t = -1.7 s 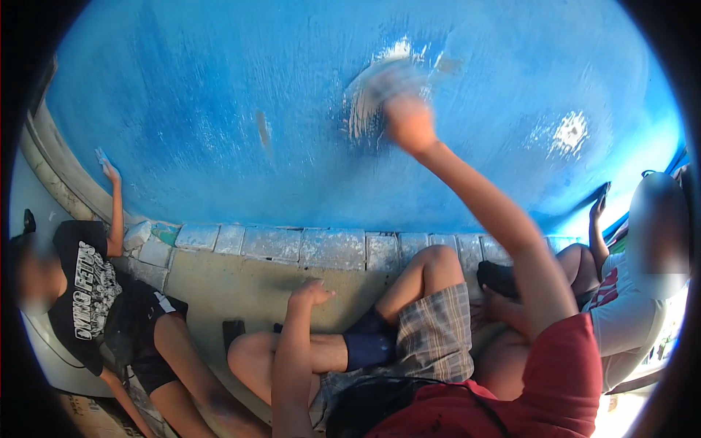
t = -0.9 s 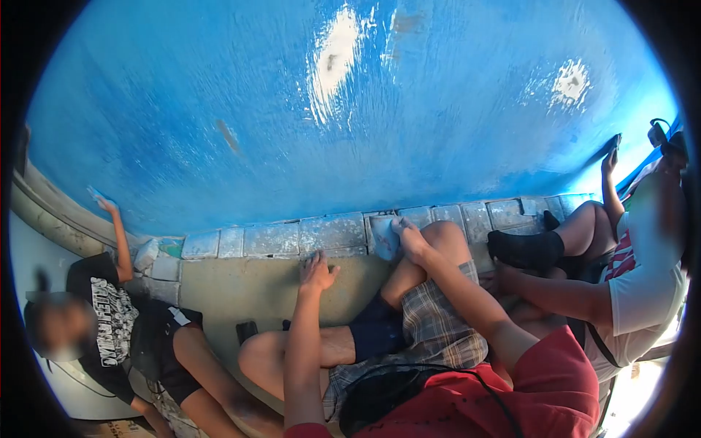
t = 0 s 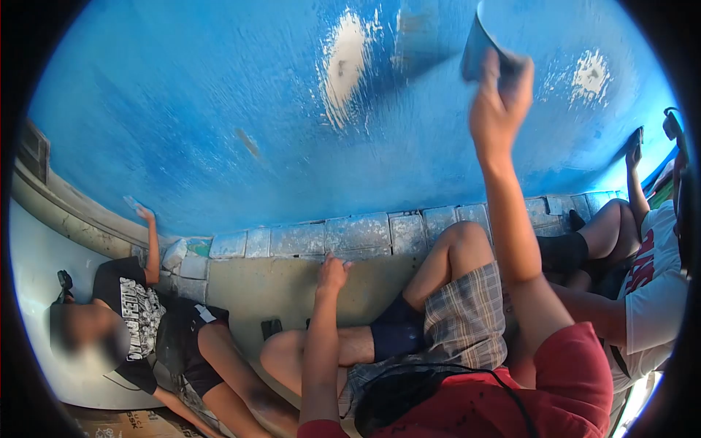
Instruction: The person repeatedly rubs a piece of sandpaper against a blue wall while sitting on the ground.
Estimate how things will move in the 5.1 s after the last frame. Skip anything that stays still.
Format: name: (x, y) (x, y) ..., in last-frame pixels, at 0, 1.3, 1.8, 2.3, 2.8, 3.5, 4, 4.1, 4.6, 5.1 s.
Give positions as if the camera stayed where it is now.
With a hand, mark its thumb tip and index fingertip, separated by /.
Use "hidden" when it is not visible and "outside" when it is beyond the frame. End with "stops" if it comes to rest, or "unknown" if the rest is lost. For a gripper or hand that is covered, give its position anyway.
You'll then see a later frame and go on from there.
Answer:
light blue sandpaper sheet: (484, 50) (343, 133) (407, 188) (403, 232) (411, 229) (504, 28) (325, 55) (443, 23) (403, 205) (390, 257)
left hand: (350, 263)/(340, 264) (343, 267)/(342, 265) (343, 268)/(343, 265) (341, 269)/(341, 264) (360, 300)/(342, 285) (369, 284)/(356, 270) (367, 284)/(353, 270) (370, 286)/(355, 272) (364, 286)/(354, 272) (376, 270)/(374, 261)
right hand: (465, 65)/(464, 62) (368, 114)/(353, 107) (427, 191)/(421, 186) (415, 218)/(407, 220) (424, 214)/(410, 217) (478, 43)/(483, 37) (354, 63)/(339, 50) (380, 51)/(373, 34) (403, 219)/(400, 212) (397, 235)/(392, 235)

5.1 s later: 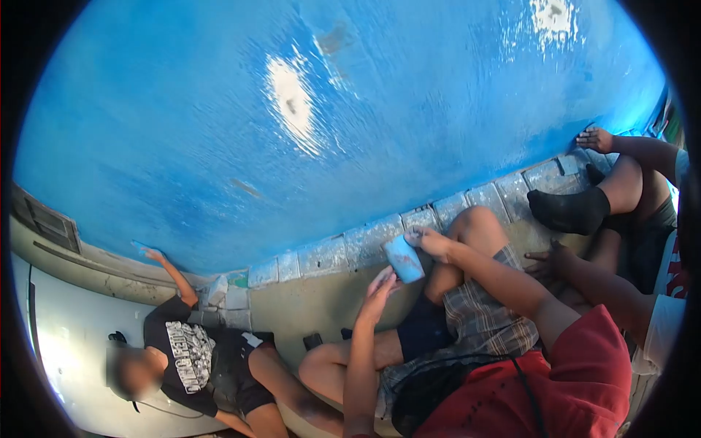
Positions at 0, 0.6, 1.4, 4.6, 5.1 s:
light blue sandpaper sheet: (403, 258) (370, 241) (225, 119) hidden hidden
left hand: (389, 275)/(389, 266) (366, 243)/(366, 238) (245, 128)/(242, 129) unknown
right hand: (404, 237)/(401, 237) (410, 223)/(406, 226) (410, 223)/(407, 226) unknown

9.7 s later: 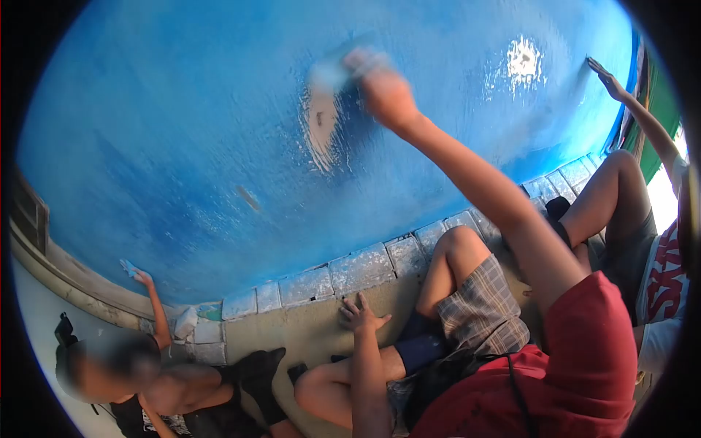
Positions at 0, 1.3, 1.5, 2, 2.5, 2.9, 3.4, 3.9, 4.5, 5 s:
light blue sandpaper sheet: (345, 69) (401, 99) (393, 47) (307, 108) (320, 101) (329, 97) (312, 113) (327, 150) (404, 222) (409, 241)
right hand: (356, 98)/(348, 86) (419, 93)/(404, 89) (395, 71)/(388, 56) (336, 105)/(316, 89) (347, 103)/(338, 99) (339, 110)/(335, 105) (331, 121)/(326, 116) (351, 147)/(348, 144) (417, 212)/(402, 213) (417, 235)/(406, 241)

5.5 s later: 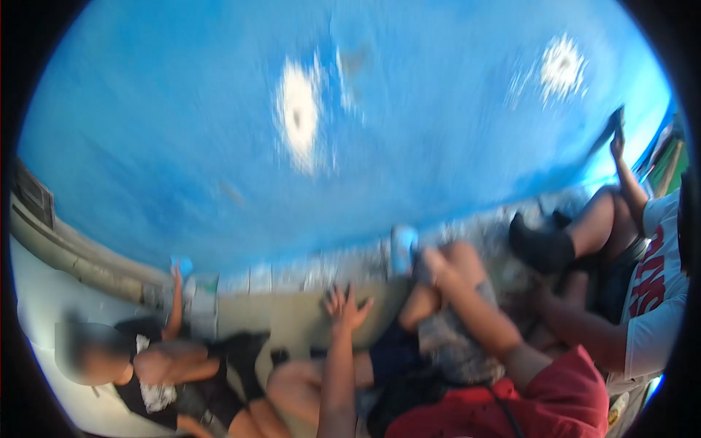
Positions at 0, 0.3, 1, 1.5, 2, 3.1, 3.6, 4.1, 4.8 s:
light blue sandpaper sheet: (403, 251) (409, 203) (322, 92) (332, 140) (299, 165) (296, 57) (326, 110) (400, 258) (412, 238)
left hand: (373, 304)/(349, 283) (364, 294)/(350, 287) (362, 301)/(351, 285) (356, 295)/(348, 293) (356, 293)/(347, 292) (351, 287)/(344, 288) (353, 288)/(349, 291) (349, 292)/(352, 286) (353, 295)/(350, 290)
right hand: (413, 244)/(403, 246) (418, 207)/(414, 202) (351, 110)/(338, 102) (364, 140)/(355, 135) (325, 116)/(304, 111) (325, 94)/(317, 89) (364, 111)/(346, 92) (409, 263)/(398, 252) (420, 242)/(421, 229)

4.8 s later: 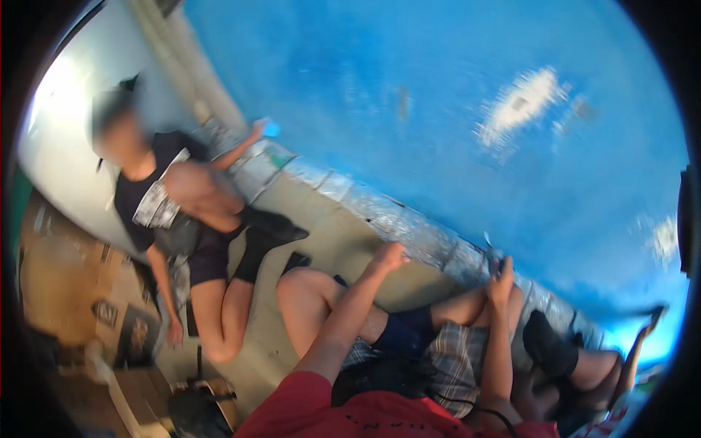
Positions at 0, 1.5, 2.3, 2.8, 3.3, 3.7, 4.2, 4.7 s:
left hand: (408, 261)/(409, 255) (387, 267)/(425, 225) (407, 272)/(406, 257) (406, 274)/(407, 271) (439, 407)/(496, 422) (551, 422)/(579, 414) (455, 353)/(473, 353) (414, 284)/(411, 267)

